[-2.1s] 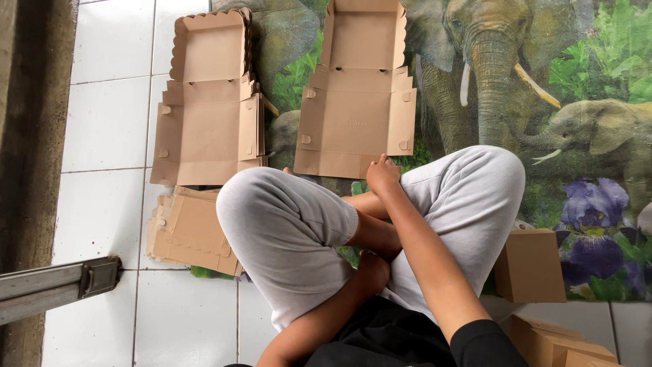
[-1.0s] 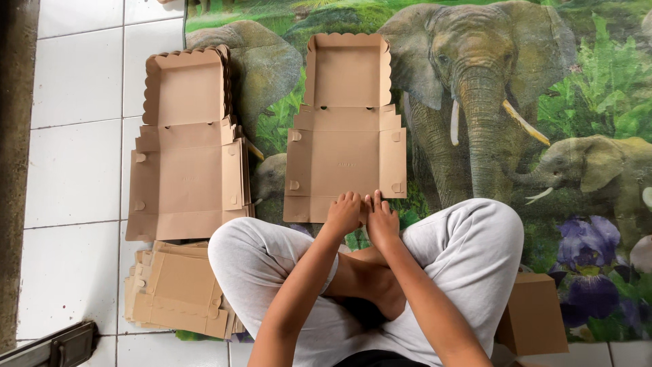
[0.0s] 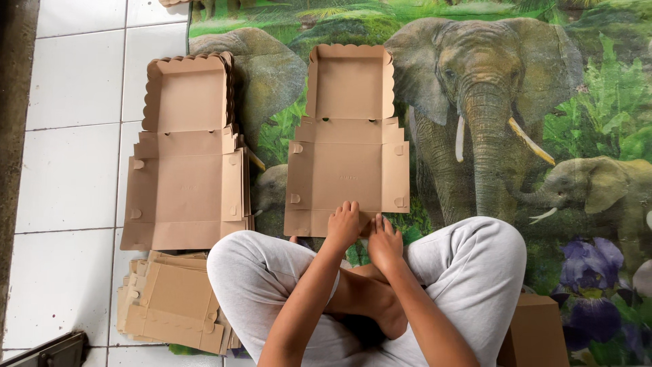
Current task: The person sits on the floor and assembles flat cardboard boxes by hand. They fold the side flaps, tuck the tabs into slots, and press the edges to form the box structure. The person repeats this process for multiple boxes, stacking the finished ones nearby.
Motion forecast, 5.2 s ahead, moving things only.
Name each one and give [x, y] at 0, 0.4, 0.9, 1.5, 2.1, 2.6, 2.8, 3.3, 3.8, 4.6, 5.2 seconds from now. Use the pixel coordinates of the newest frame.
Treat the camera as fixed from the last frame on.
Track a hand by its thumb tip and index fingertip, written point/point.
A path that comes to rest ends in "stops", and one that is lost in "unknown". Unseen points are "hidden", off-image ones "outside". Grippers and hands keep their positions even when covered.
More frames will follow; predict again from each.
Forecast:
left hand: [357, 230]/[353, 212] [362, 242]/[356, 211] [361, 217]/[360, 187] [311, 200]/[282, 187] [334, 202]/[322, 197] [340, 184]/[327, 164] [335, 172]/[318, 154] [343, 155]/[333, 133] [340, 140]/[327, 122] [331, 188]/[326, 171] [333, 190]/[323, 172]
right hand: [378, 240]/[374, 220] [381, 218]/[387, 204] [361, 215]/[365, 196] [355, 179]/[369, 159] [358, 180]/[370, 160] [357, 179]/[371, 158] [358, 171]/[377, 151] [358, 159]/[369, 137] [354, 139]/[371, 118] [355, 200]/[373, 179] [351, 194]/[368, 174]

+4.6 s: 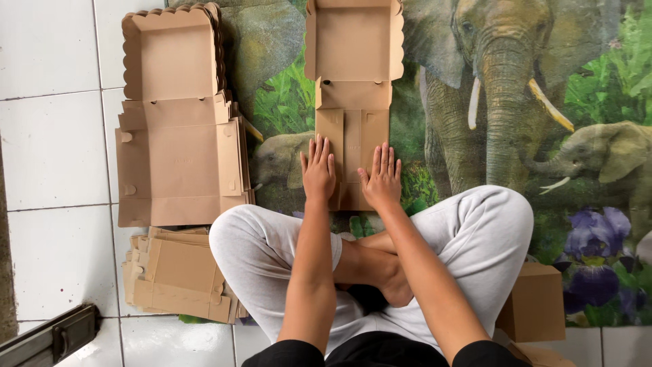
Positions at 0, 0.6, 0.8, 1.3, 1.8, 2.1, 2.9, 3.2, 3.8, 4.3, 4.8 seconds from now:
brown cardboard box blank with scalloped lid: [354, 104] [351, 102] [352, 101] [353, 101] [351, 97] [352, 99] [352, 102] [351, 100] [322, 106] [323, 110] [334, 89]
left hand: [333, 157]/[327, 139] [335, 159]/[324, 139] [335, 150]/[321, 131] [339, 126]/[324, 103] [338, 106]/[326, 85] [338, 120]/[326, 102] [386, 185]/[359, 161] [366, 179]/[368, 153] [261, 136]/[263, 108] [361, 173]/[338, 177] [320, 167]/[301, 141]
right hand: [359, 170]/[378, 147] [355, 164]/[373, 142] [355, 153]/[375, 129] [358, 129]/[376, 106] [358, 103]/[377, 79] [358, 128]/[377, 106] [356, 219]/[379, 188] [360, 206]/[366, 193] [426, 175]/[430, 162] [403, 168]/[420, 152] [406, 167]/[415, 151]

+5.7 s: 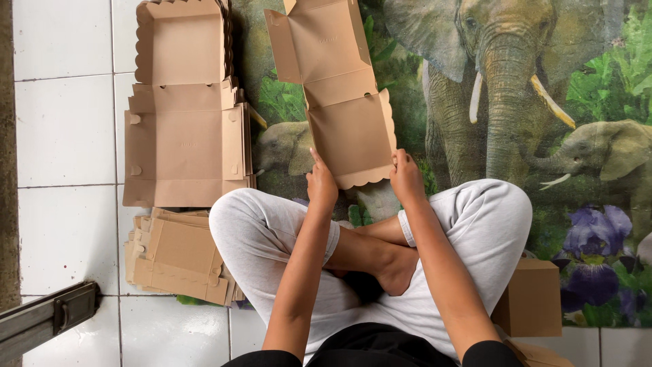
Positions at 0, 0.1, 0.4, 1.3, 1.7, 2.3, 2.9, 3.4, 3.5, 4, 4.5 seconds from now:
left hand: [327, 182]/[310, 150] [330, 180]/[315, 154] [327, 172]/[313, 154] [326, 151]/[315, 133] [333, 143]/[318, 120] [334, 140]/[318, 117] [334, 139]/[318, 115] [334, 139]/[318, 115] [333, 139]/[318, 115] [338, 149]/[323, 131] [340, 188]/[341, 176]
right hand: [395, 170]/[395, 158] [389, 172]/[395, 141] [370, 171]/[390, 144] [362, 155]/[376, 131] [355, 145]/[370, 118] [353, 130]/[368, 103] [353, 126]/[367, 99] [353, 132]/[368, 106] [353, 134]/[368, 108] [354, 160]/[369, 135] [361, 179]/[351, 169]

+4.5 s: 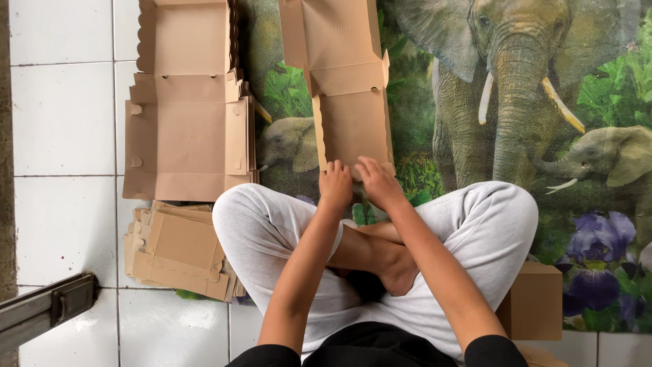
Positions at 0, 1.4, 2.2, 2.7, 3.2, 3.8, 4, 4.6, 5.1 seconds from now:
brown cardboard box blank with scalloped lid: [344, 71] [342, 73] [343, 74] [342, 72] [338, 78] [341, 73] [365, 61] [333, 108] [334, 108]
left hand: [344, 185]/[344, 173] [333, 161]/[322, 159] [332, 162]/[322, 158] [377, 171]/[363, 198] [358, 149]/[343, 155] [364, 169]/[362, 178] [349, 161]/[341, 149] [259, 136]/[229, 107] [342, 163]/[342, 152]
right hand: [365, 176]/[355, 165] [331, 187]/[354, 159] [341, 181]/[362, 155] [397, 148]/[401, 138] [379, 165]/[381, 164] [379, 161]/[379, 163] [373, 161]/[374, 161] [426, 150]/[441, 146] [404, 168]/[410, 162]

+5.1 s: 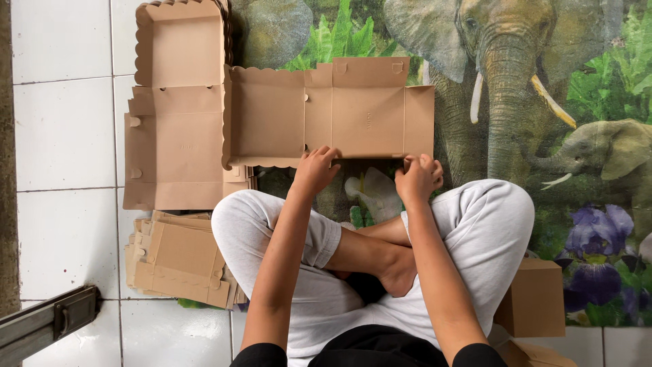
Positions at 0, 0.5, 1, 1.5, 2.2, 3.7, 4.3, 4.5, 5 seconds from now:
left hand: [339, 168]/[339, 157] [349, 180]/[343, 171] [373, 165]/[373, 152] [404, 144]/[406, 121] [416, 106]/[409, 77] [368, 124]/[357, 100] [356, 98]/[347, 77] [356, 110]/[347, 88] [353, 140]/[343, 118]
right hand: [400, 170]/[406, 164] [402, 191]/[402, 166] [403, 172]/[409, 164] [398, 170]/[412, 153] [395, 172]/[416, 145] [379, 111]/[393, 90] [376, 98]/[395, 77] [375, 107]/[394, 86] [374, 143]/[392, 124]

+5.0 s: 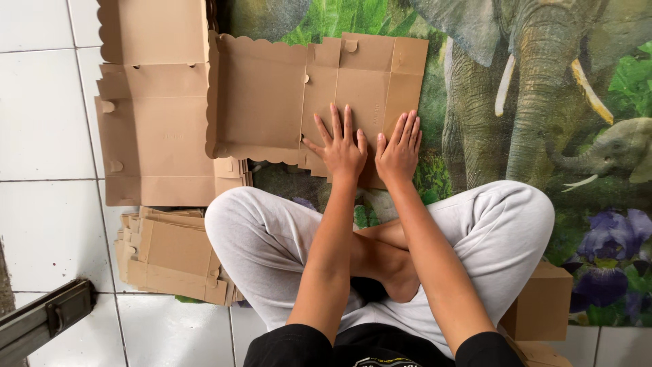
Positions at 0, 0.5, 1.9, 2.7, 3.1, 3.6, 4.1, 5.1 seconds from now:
brown cardboard box blank with scalloped lid: [322, 106] [321, 107] [378, 103] [362, 130] [359, 134] stops
left hand: [358, 132]/[348, 106] [356, 145]/[342, 122] [385, 106]/[383, 82] [387, 119]/[388, 99] [333, 113]/[336, 103] [341, 129]/[312, 115] [347, 123]/[333, 101] [343, 124]/[329, 100]
right hand: [382, 135]/[404, 114] [393, 153]/[417, 136] [444, 158]/[441, 147] [403, 183]/[398, 144] [355, 190]/[354, 150] [360, 176]/[369, 149] [363, 136]/[382, 112] [363, 123]/[385, 97]

